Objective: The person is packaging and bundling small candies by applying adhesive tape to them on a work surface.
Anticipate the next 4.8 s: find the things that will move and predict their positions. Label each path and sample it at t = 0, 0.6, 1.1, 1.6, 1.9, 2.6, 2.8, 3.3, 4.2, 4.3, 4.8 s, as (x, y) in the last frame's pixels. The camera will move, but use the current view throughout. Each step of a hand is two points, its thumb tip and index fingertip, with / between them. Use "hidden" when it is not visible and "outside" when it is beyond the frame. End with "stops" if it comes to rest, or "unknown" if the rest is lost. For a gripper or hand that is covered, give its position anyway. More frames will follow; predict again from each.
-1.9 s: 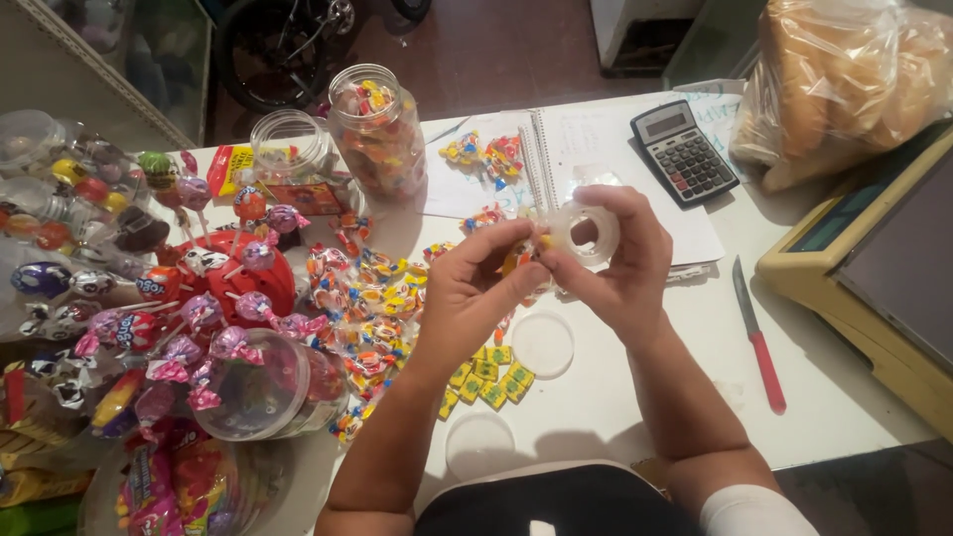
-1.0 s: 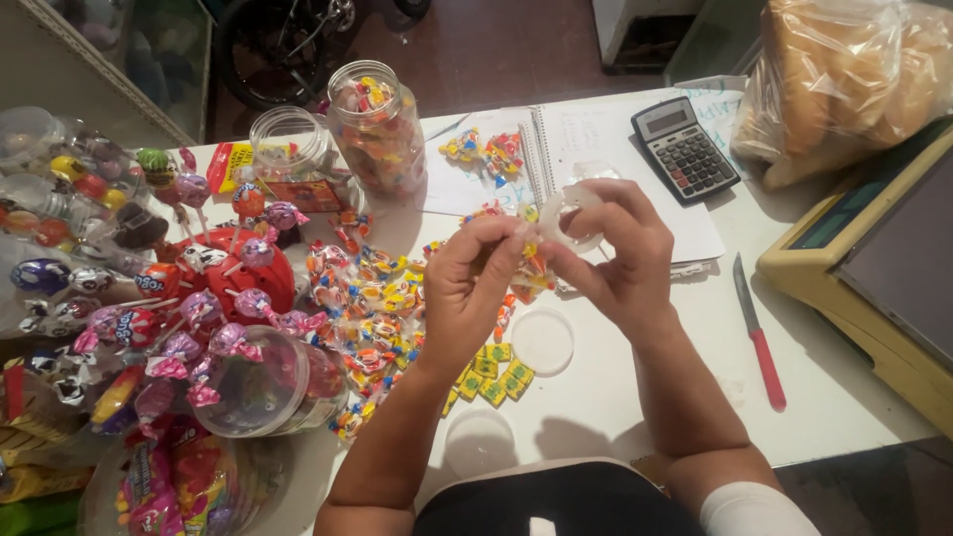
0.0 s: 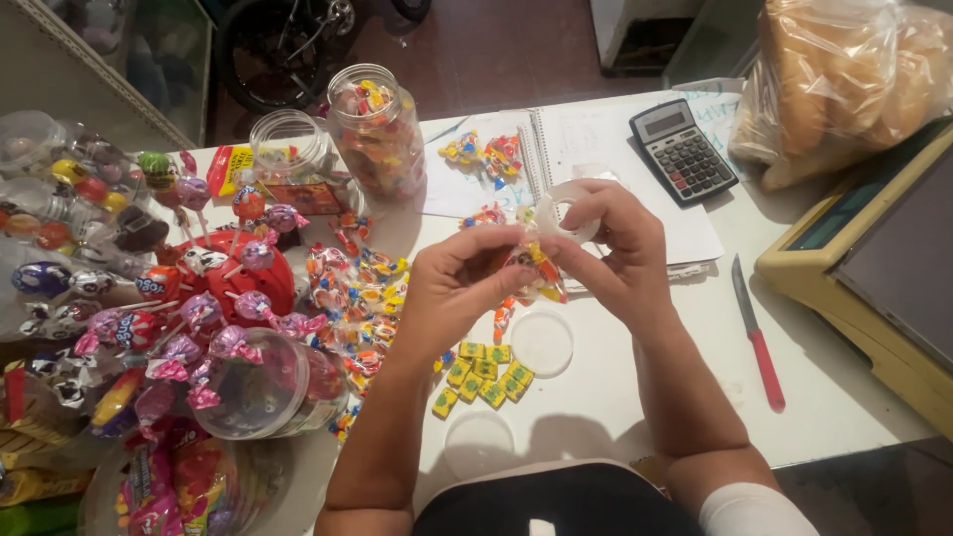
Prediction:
roll of clear tape: (569, 213) (560, 225) (562, 219) (557, 238) (566, 242) (559, 236) (563, 236) (530, 225) (503, 195) (502, 196) (509, 201)
red-handled knife: (755, 332) (755, 332) (755, 332) (755, 332) (755, 332) (755, 332) (755, 332) (755, 332) (695, 327) (691, 329) (640, 304)
small clear bag of candies: (536, 270) (534, 300) (532, 290) (544, 303) (547, 313) (535, 307) (535, 309) (524, 306) (517, 286) (516, 283) (522, 291)
left hand: (532, 279)/(531, 240) (527, 276)/(539, 262) (536, 271)/(533, 245) (540, 289)/(541, 274) (539, 292)/(539, 281) (535, 283)/(534, 282) (530, 283)/(543, 280) (518, 283)/(528, 258) (504, 250)/(505, 224) (501, 254)/(502, 225) (512, 260)/(512, 225)
right hand: (552, 240)/(568, 233) (548, 258)/(563, 243) (537, 245)/(562, 230) (543, 265)/(549, 222) (554, 250)/(554, 219) (527, 259)/(558, 202) (529, 258)/(555, 201) (637, 218)/(651, 181) (700, 327)/(701, 306) (696, 336)/(695, 330) (622, 305)/(622, 284)

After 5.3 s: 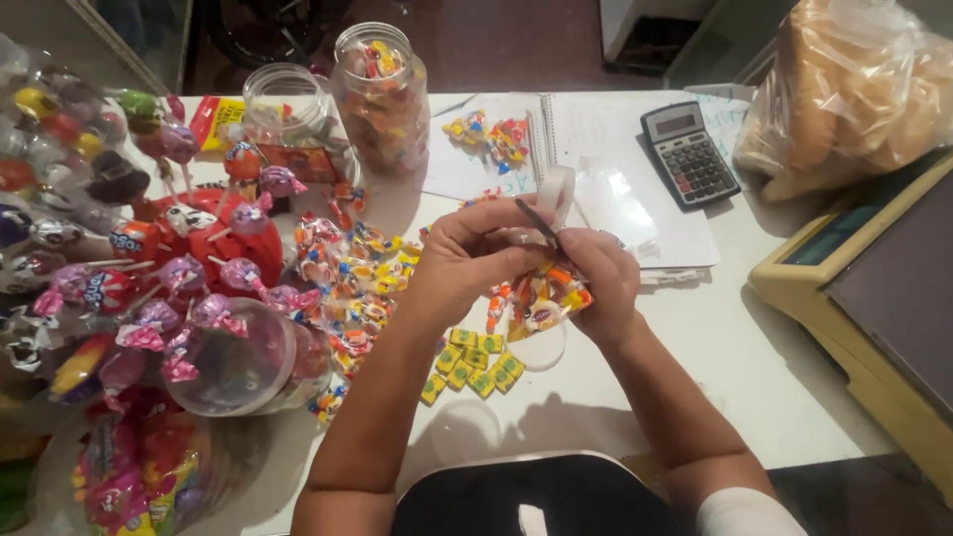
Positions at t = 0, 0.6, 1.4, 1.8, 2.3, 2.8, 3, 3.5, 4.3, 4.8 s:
roll of clear tape: (555, 198) (567, 207) (559, 203) (583, 214) (494, 146) (494, 138) (504, 140) (512, 147) (516, 145) (497, 148)
red-handled knife: (560, 249) (556, 255) (551, 261) (557, 268) (621, 256) (652, 346) (651, 343) (729, 405) stops
small clear bag of candies: (545, 298) (543, 308) (536, 329) (553, 344) (508, 307) (536, 278) (545, 281) (529, 276) (548, 261) (536, 264)
left hand: (544, 259)/(547, 219) (542, 270)/(547, 225) (551, 291)/(549, 222) (559, 308)/(570, 242) (510, 276)/(492, 178) (526, 254)/(508, 176) (536, 260)/(518, 180) (539, 265)/(529, 185) (538, 247)/(527, 184) (527, 236)/(509, 185)
right hand: (531, 275)/(561, 242) (533, 280)/(554, 253) (547, 279)/(560, 263) (559, 280)/(567, 268) (620, 251)/(619, 230) (662, 372)/(655, 348) (644, 369)/(646, 345) (549, 251)/(543, 232) (546, 228)/(536, 222) (554, 230)/(533, 222)

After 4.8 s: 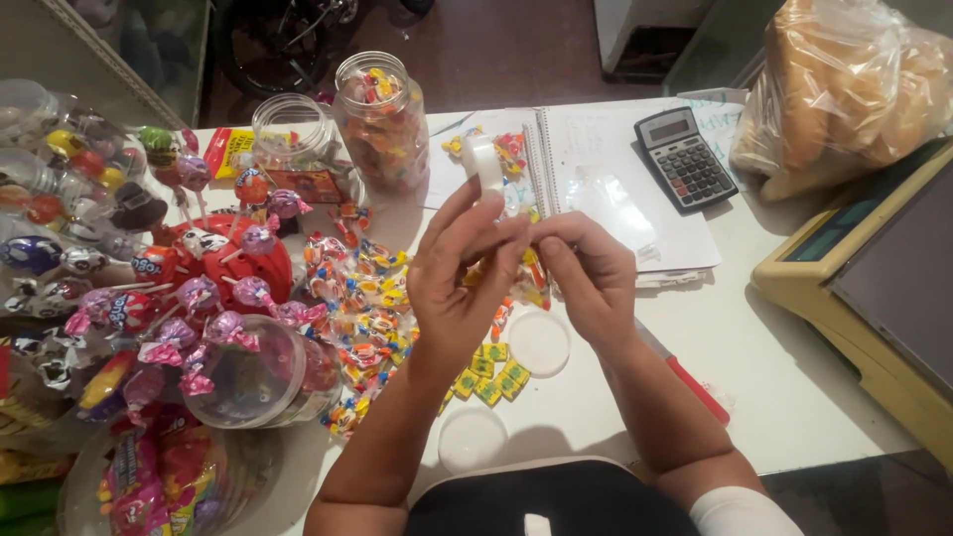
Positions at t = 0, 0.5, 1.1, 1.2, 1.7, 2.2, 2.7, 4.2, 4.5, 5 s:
roll of clear tape: (482, 165) (488, 178) (535, 194) (541, 200) (527, 196) (518, 192) (543, 209) (347, 168) (324, 166) (342, 170)
small clear bag of candies: (527, 272) (511, 275) (540, 251) (533, 245) (536, 254) (542, 246) (553, 258) (541, 162) (486, 158) (447, 193)
left hand: (517, 246)/(494, 199) (520, 255)/(502, 219) (571, 279)/(549, 210) (563, 269)/(545, 212) (546, 255)/(544, 222) (554, 266)/(536, 213) (561, 276)/(557, 230) (362, 227)/(359, 213) (348, 226)/(341, 210) (366, 229)/(356, 215)
right hand: (544, 240)/(523, 233) (533, 268)/(518, 252) (574, 216)/(560, 219) (566, 224)/(553, 224) (550, 236)/(549, 236) (570, 229)/(570, 227) (587, 235)/(585, 234) (564, 163)/(575, 155) (500, 155)/(502, 152) (460, 178)/(458, 168)

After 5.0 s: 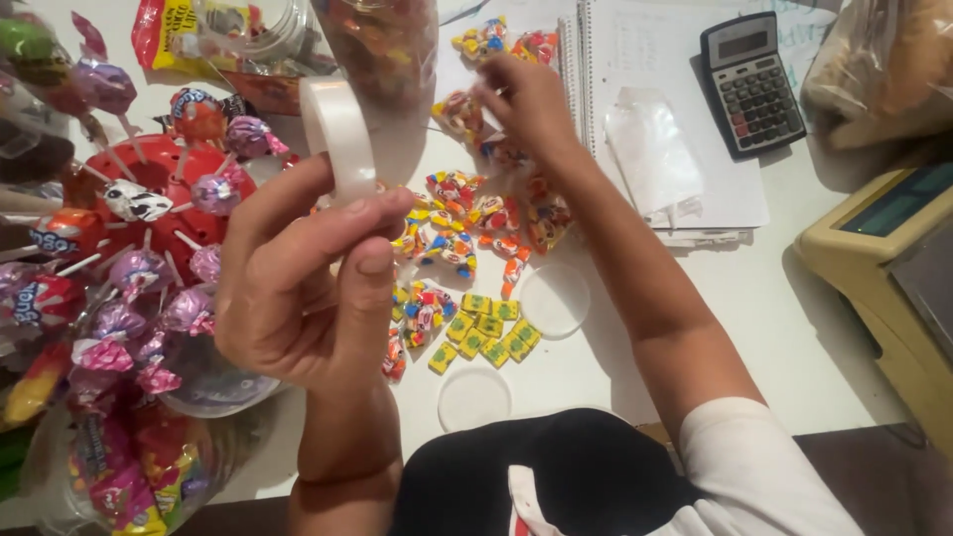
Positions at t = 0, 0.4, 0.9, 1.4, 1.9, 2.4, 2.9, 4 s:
roll of clear tape: (338, 137) (360, 124) (369, 115) (377, 115) (515, 224) (558, 286) hidden (549, 306)
small clear bag of candies: (535, 49) (530, 61) (535, 65) (533, 64) (583, 92) (653, 225) (612, 243) (553, 256)
left hand: (378, 235)/(361, 211) (399, 221)/(386, 194) (414, 199)/(400, 178) (424, 198)/(409, 177) (526, 265)/(533, 259) (547, 306)/(555, 315) (612, 263)/(664, 255) (557, 237)/(561, 218)
right hand: (477, 90)/(474, 76) (516, 63)/(518, 40) (541, 89)/(543, 50) (540, 74)/(540, 73) (612, 57)/(604, 63) (690, 192)/(684, 192) (646, 208)/(639, 209) (563, 248)/(566, 223)

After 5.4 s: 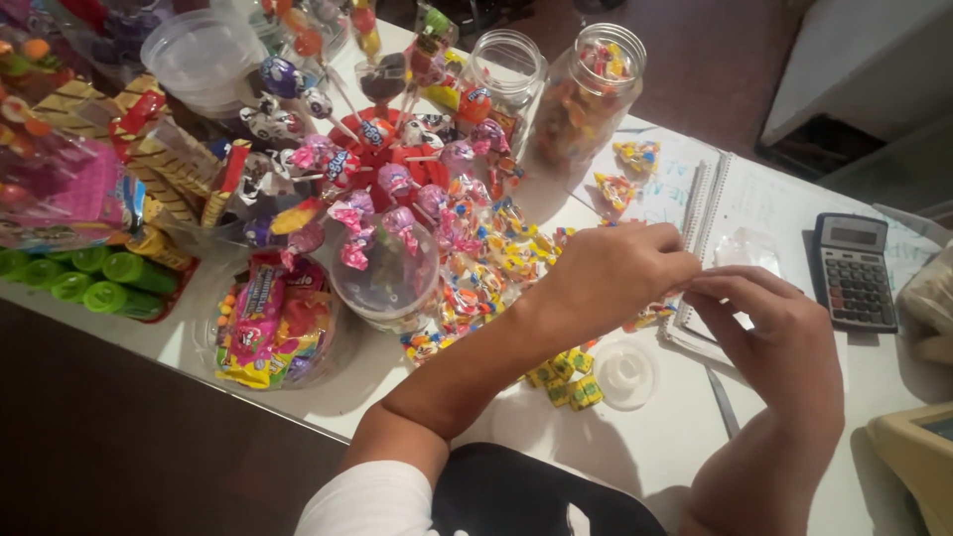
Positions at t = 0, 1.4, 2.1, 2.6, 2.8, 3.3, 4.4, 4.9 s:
small clear bag of candies: (652, 311) (680, 314) (717, 293) (710, 296) (707, 304) (715, 308) (693, 343) (703, 351)
left hand: (670, 276)/(664, 275) (698, 298)/(707, 288) (723, 270)/(735, 257) (727, 276)/(730, 270) (716, 287)/(724, 285) (741, 294)/(747, 289) (725, 331)/(728, 335) (737, 326)/(732, 319)
right hand: (691, 299)/(695, 288) (687, 307)/(688, 297) (743, 304)/(743, 291) (737, 316)/(720, 312) (749, 312)/(743, 294) (743, 302)/(745, 298) (738, 339)/(734, 332) (741, 329)/(751, 324)

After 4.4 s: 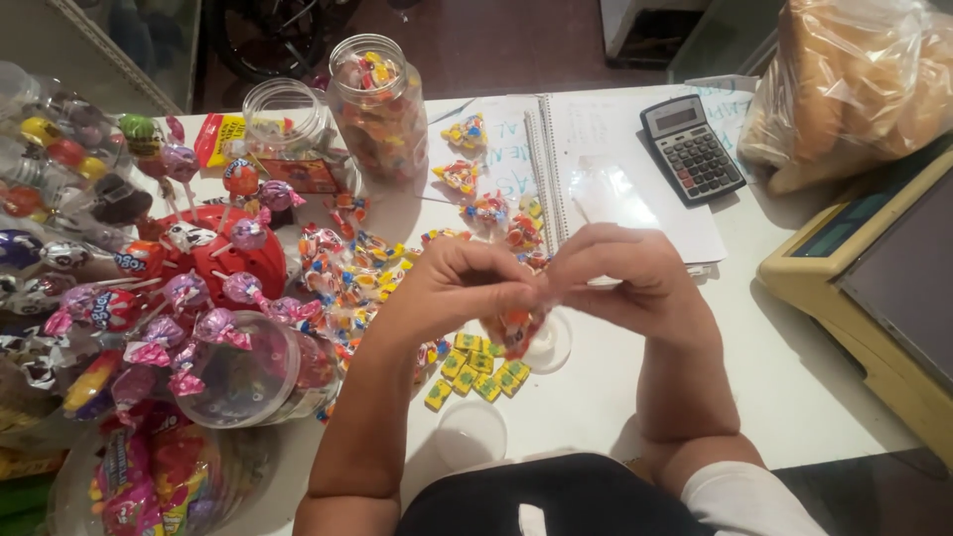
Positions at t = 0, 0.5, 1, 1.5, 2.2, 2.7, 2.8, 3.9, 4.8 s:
small clear bag of candies: (517, 320) (531, 321) (522, 265) (538, 262) (506, 241) (418, 263) (416, 265) (379, 245) (377, 238)
left hand: (537, 296)/(544, 296) (542, 287)/(545, 277) (544, 262)/(522, 278) (554, 256)/(560, 254) (509, 273)/(508, 235) (442, 241)/(436, 238) (445, 240)/(435, 239) (409, 212)/(403, 214) (402, 208)/(394, 222)
right hand: (553, 296)/(543, 293) (555, 284)/(557, 277) (552, 258)/(554, 252) (561, 257)/(557, 260) (577, 275)/(573, 253) (539, 336)/(530, 320) (537, 338)/(525, 317) (572, 257)/(637, 209) (608, 278)/(619, 236)

